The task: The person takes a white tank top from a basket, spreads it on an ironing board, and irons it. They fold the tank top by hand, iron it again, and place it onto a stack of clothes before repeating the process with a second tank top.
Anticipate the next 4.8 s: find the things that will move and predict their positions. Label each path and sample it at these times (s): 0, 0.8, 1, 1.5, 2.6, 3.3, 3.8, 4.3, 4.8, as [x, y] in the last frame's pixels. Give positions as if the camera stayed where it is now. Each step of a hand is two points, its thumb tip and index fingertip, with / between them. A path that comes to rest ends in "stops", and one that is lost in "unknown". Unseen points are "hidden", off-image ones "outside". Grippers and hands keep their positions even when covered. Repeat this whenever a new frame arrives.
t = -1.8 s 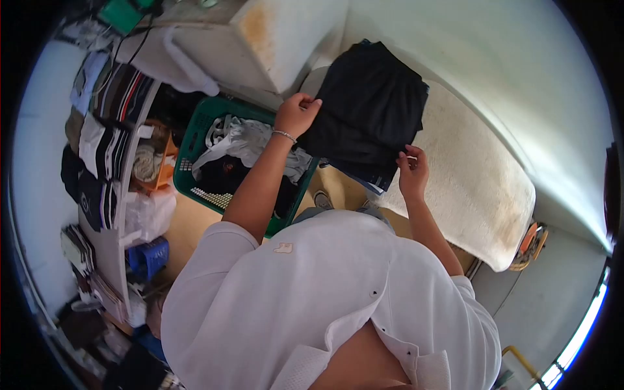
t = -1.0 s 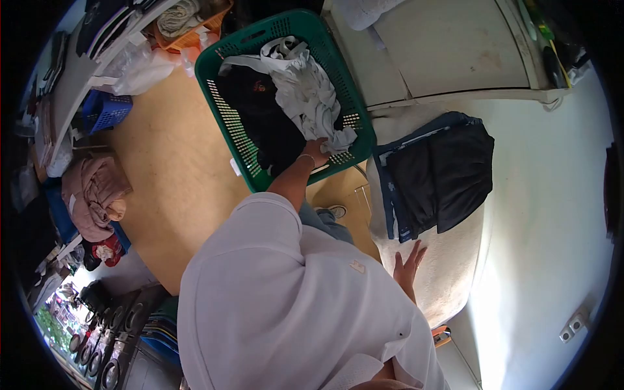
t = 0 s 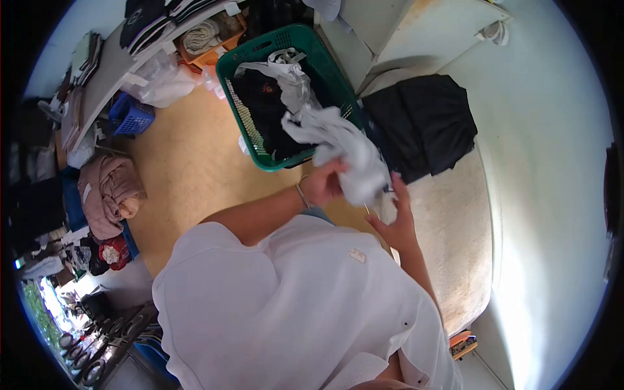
white tank top: [346, 151] [438, 312] [440, 315] [443, 325] [400, 304] [385, 359] [429, 260] [430, 263] [420, 250]
left hand: [339, 150]/[355, 156] [492, 310]/[500, 298] [488, 329]/[484, 323] [507, 295]/[515, 292] [403, 235]/[412, 237] [455, 313]/[454, 313] [431, 251]/[438, 241] [421, 266]/[424, 258] [414, 219]/[413, 214]
right hand: [376, 211]/[391, 181] [470, 326]/[481, 304] [494, 318]/[487, 302] [500, 346]/[504, 341] [463, 364]/[453, 354] outside [440, 288]/[441, 288] [432, 295]/[429, 296] [420, 296]/[425, 289]

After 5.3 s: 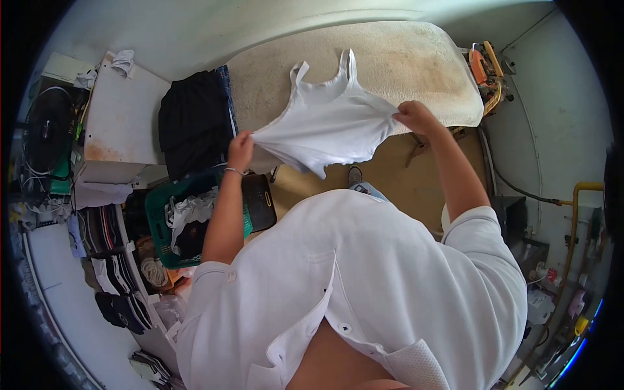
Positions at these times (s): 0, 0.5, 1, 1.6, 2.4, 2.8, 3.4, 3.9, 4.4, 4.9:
white tank top: [327, 127] [306, 104] [303, 78] [369, 47] [456, 41] [424, 63] [420, 69] [416, 45] [372, 62] [364, 61]
left hand: [249, 135]/[253, 133] [149, 100]/[151, 104] [142, 90]/[143, 81] outside outside [353, 17]/[358, 17] [424, 41]/[422, 38] [333, 26]/[332, 25] [271, 58]/[270, 61] [275, 75]/[272, 70]
right hand: [394, 114]/[401, 115] [458, 55]/[462, 47] [503, 34]/[499, 30] [515, 52]/[513, 43] [479, 97]/[479, 91] [409, 116]/[409, 113] [447, 76]/[452, 86] [375, 86]/[375, 75] [289, 114]/[285, 105] [323, 92]/[319, 77]

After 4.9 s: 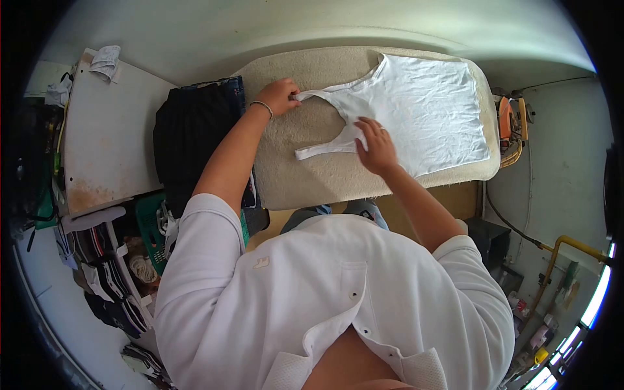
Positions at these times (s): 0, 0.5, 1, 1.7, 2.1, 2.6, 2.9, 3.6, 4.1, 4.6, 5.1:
white tank top: [409, 112] [410, 113] [408, 113] [417, 118] [430, 119] [440, 121] [440, 119] [422, 120] [400, 117] [401, 110] [405, 112]
left hand: [300, 99]/[296, 91] [289, 79]/[281, 77] [295, 106]/[285, 95] [294, 140]/[290, 135] [405, 188]/[407, 180] [404, 182]/[405, 179] [426, 168]/[427, 158] [313, 108]/[319, 95] [288, 94]/[285, 90] [288, 86]/[274, 85] [304, 153]/[290, 153]
right hand: [358, 139]/[357, 121] [369, 160]/[369, 132] [391, 167]/[390, 149] [407, 176]/[406, 166] [490, 151]/[497, 146] [487, 161]/[491, 156] [484, 157]/[489, 147] [423, 100]/[416, 93] [376, 68]/[373, 67] [368, 117]/[361, 96] [364, 137]/[367, 102]

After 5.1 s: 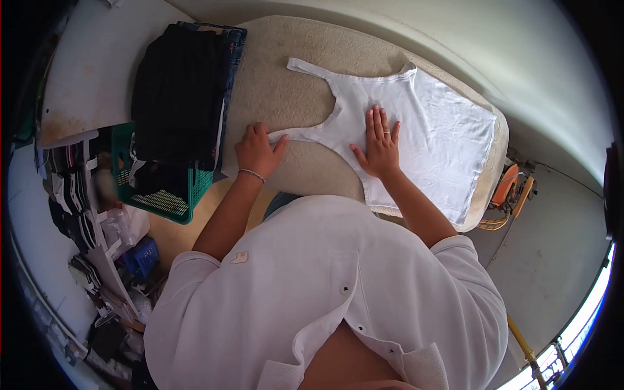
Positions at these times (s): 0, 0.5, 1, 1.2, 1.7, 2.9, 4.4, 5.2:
white tank top: [408, 138] [410, 143] [412, 143] [410, 144] [415, 146] [429, 145] [428, 143] [420, 158]
orange steam iron: [509, 187] [509, 187] [509, 187] [509, 187] [509, 187] [509, 187] [509, 187] [489, 215]
left hand: [283, 134]/[268, 129] [269, 134]/[264, 126] [267, 135]/[264, 129] [266, 134]/[264, 128] [287, 113]/[286, 99] [383, 79]/[383, 69] [395, 177]/[395, 143] [378, 212]/[392, 188]
right hand: [352, 142]/[373, 109] [358, 146]/[361, 122] [359, 131]/[358, 128] [361, 130]/[357, 122] [346, 154]/[349, 126] [484, 138]/[490, 135] [451, 180]/[472, 165] [498, 217]/[498, 215]

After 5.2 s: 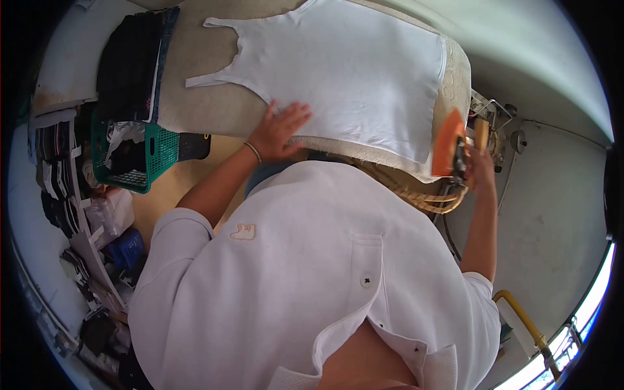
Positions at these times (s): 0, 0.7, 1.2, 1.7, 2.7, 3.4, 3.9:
white tank top: [336, 76] [335, 64] [344, 65] [335, 75] [333, 75] [324, 78] [331, 69]
orange steam iron: [455, 145] [274, 102] [263, 88] [440, 129] [425, 44] [343, 32] [431, 85]
left hand: [300, 144]/[309, 112] [193, 73]/[189, 75] [191, 75]/[184, 74] [199, 33]/[190, 32] [206, 24]/[202, 20] stops
right hand: [468, 145]/[469, 145] [277, 98]/[285, 82] [264, 83]/[272, 72] [448, 124]/[451, 122] [439, 34]/[439, 41] [349, 19]/[354, 22] [438, 77]/[445, 76]

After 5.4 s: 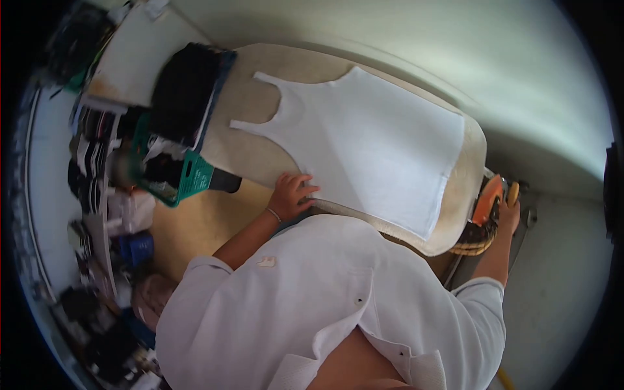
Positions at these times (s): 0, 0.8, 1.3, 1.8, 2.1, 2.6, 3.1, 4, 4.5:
white tank top: [366, 146] [365, 133] [374, 128] [368, 127] [368, 130] [370, 128] [374, 130] [372, 139] [366, 144]
left hand: [312, 199]/[316, 187] [311, 170]/[314, 165] [335, 112]/[337, 101] [328, 184]/[341, 157] [287, 165]/[298, 130] [263, 120]/[269, 91] [335, 139]/[343, 109] [346, 85]/[350, 78] [324, 145]/[330, 141]
right hand: [504, 199]/[511, 198] [428, 218]/[429, 214] [447, 159]/[449, 156] [437, 163]/[445, 155] [418, 162]/[437, 152] [407, 158]/[424, 143] [418, 173]/[441, 159] [465, 146]/[467, 143] [439, 196]/[440, 189]

